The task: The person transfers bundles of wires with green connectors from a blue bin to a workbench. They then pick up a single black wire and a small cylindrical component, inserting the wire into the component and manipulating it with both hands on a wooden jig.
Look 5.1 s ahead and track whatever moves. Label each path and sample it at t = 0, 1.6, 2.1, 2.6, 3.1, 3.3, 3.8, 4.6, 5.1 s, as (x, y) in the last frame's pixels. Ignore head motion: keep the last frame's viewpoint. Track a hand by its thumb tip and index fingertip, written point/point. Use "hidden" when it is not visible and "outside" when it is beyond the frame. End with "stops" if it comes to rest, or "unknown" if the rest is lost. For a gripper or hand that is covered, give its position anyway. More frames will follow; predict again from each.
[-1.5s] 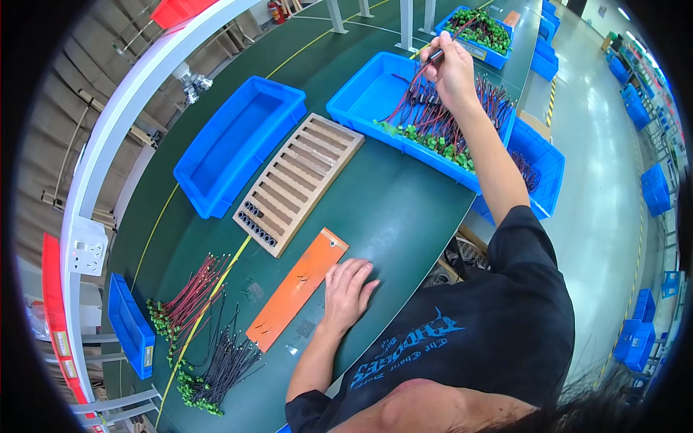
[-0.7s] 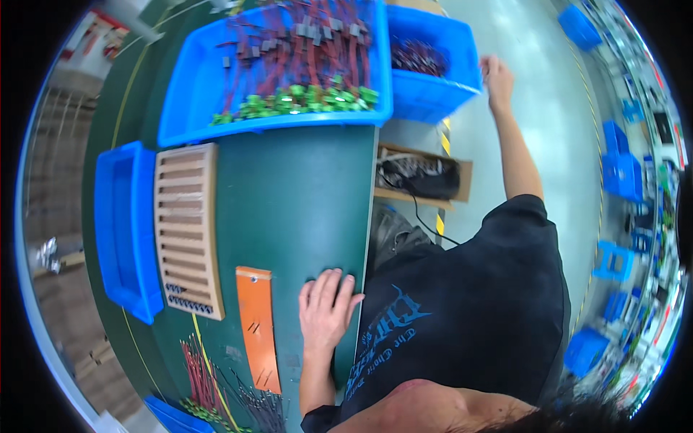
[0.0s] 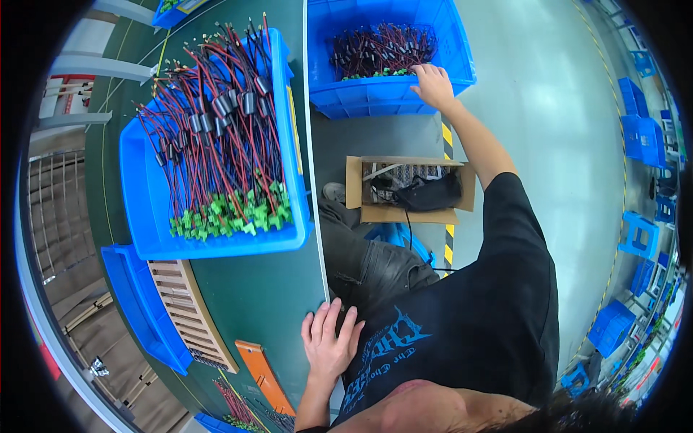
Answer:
first bundle of red-black wires with green connectors: (409, 50) (404, 59) (411, 53) (415, 43) outside outside outside (108, 27) (151, 153)
left hand: (359, 324)/(353, 310) (365, 297)/(363, 283) (358, 306)/(357, 294) (360, 309)/(360, 297) (356, 284)/(353, 277) (356, 278)/(353, 273) (358, 276)/(352, 270) (364, 259)/(356, 250) (361, 264)/(363, 250)
right hand: (412, 85)/(414, 69) (399, 74)/(420, 65) (408, 67)/(420, 62) (422, 48)/(430, 46) (436, 1)/(441, 3) outside outside unknown

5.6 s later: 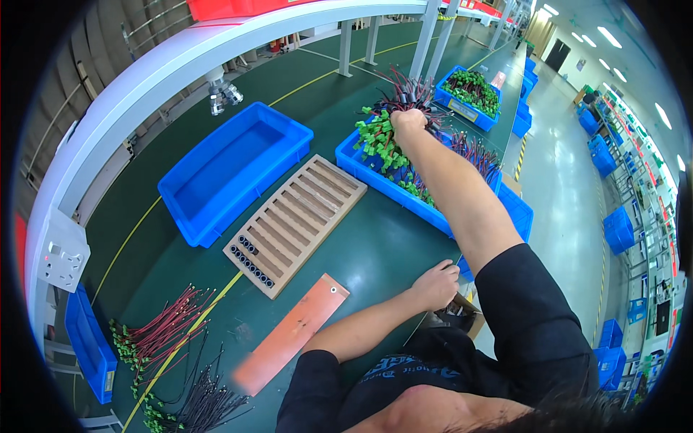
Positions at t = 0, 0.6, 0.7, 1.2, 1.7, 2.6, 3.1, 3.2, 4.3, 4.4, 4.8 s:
first bundle of red-black wires with green connectors: (396, 121) (389, 140) (390, 138) (391, 148) (377, 147) (390, 147) (402, 150) (400, 140) stops
left hand: (454, 292)/(451, 290) (460, 293)/(471, 279) (459, 293)/(469, 280) (447, 238)/(436, 237) (379, 123)/(363, 115) (383, 143)/(383, 119) (396, 142)/(406, 120) (396, 149)/(413, 120) (438, 321)/(442, 314) (439, 323)/(443, 316) (436, 315)/(440, 308)
right hand: (399, 115)/(414, 123) (381, 134)/(402, 144) (373, 134)/(394, 144) (415, 157)/(410, 163) (400, 139)/(385, 152) (396, 141)/(400, 147) (524, 168)/(515, 163) (532, 180)/(525, 175) (502, 234)/(500, 230) (501, 230)/(500, 223) (480, 231)/(480, 233)

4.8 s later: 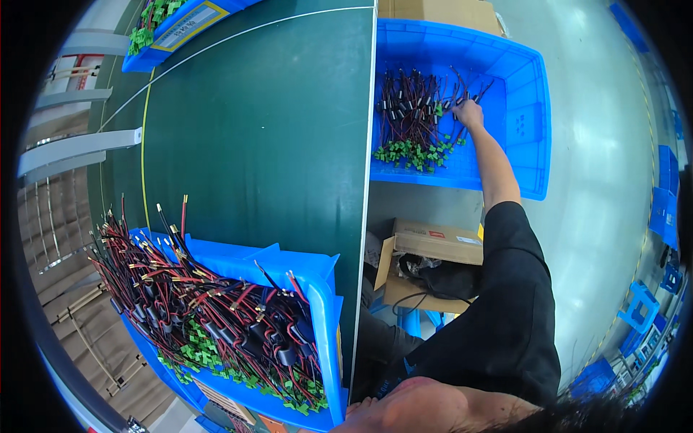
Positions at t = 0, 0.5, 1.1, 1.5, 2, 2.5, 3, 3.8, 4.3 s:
second bundle of red-black wires with green connectors: (414, 119) (416, 119) (411, 113) (408, 110) (429, 115) (432, 114) (486, 156) (120, 405) (179, 365)
left hand: (375, 405)/(385, 386) (370, 402)/(380, 383) (361, 399)/(370, 380) (357, 399)/(367, 380) (362, 402)/(371, 383) (366, 406)/(375, 386) (374, 404)/(382, 391) (376, 409)/(370, 405) (384, 404)/(382, 401)
right hand: (455, 108)/(457, 107) (454, 120)/(466, 116) (375, 117)/(423, 105) (396, 118)/(415, 95) (434, 120)/(442, 112) (437, 123)/(443, 106) (481, 109)/(485, 111) (105, 228)/(105, 187) (162, 271)/(198, 232)

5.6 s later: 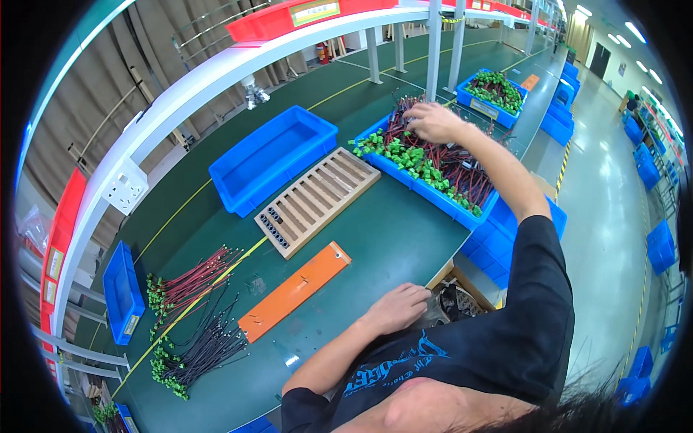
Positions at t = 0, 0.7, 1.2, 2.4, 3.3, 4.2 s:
right hand: (419, 131)/(414, 128) (453, 153)/(450, 153) (445, 156)/(443, 153) (408, 127)/(400, 118) (445, 116)/(432, 116) (477, 165)/(475, 165)

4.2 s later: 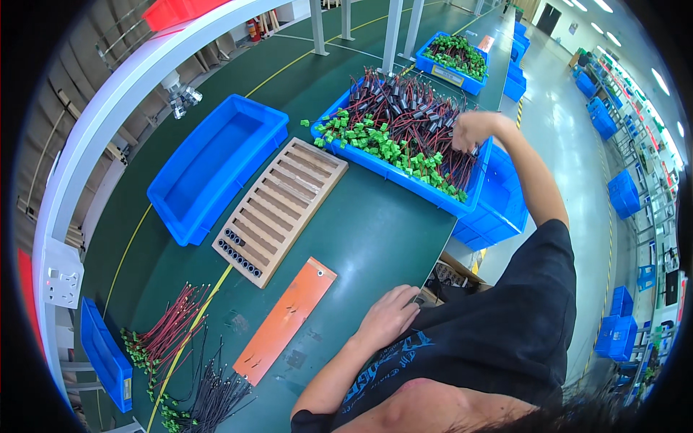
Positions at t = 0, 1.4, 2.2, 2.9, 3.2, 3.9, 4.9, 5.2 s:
small black cylindrical ferrite core: (241, 244) (241, 244) (241, 244) (243, 237) (251, 240) (266, 312) (282, 310) (284, 319)
black and red wire pair with green connectors: hidden hidden hidden (174, 350) (165, 373) (248, 359) (259, 361) (260, 361)
left hand: (419, 312)/(417, 306) (414, 309)/(421, 297) (190, 361)/(187, 354) (176, 360)/(170, 356) (156, 380)/(153, 371) (276, 338)/(273, 335) (288, 325)/(288, 319) (292, 328)/(278, 317)
right hand: (458, 142)/(454, 142) (384, 182)/(374, 179) (297, 242)/(288, 243) (244, 237)/(246, 227) (254, 242)/(255, 230) (269, 319)/(261, 314) (293, 307)/(277, 298) (294, 317)/(272, 301)

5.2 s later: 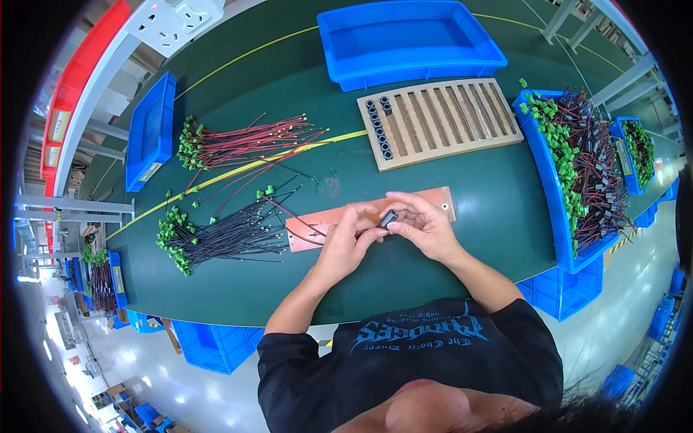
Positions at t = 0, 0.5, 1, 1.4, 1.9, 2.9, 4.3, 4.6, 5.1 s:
small black cylindrical ferrite core: (389, 220) (386, 220) (385, 221) (389, 219) (441, 191) (417, 208) (338, 230) (346, 226) (351, 220)
black and red wire pair with green connectors: (323, 236) (324, 239) (329, 239) (332, 233) (368, 192) (400, 214) (366, 225) (375, 223) (377, 217)
left hand: (378, 231)/(374, 211) (377, 232)/(371, 196) (369, 226)/(370, 195) (365, 223)/(365, 220) (295, 209)/(297, 197) (361, 243)/(359, 238) (293, 234)/(294, 224) (301, 236)/(302, 224) (300, 235)/(304, 222)
right hand: (393, 224)/(386, 194) (390, 226)/(381, 200) (388, 218)/(374, 198) (393, 212)/(374, 200) (453, 190)/(436, 173) (434, 196)/(419, 193) (354, 227)/(340, 220) (360, 223)/(348, 216) (364, 216)/(351, 212)

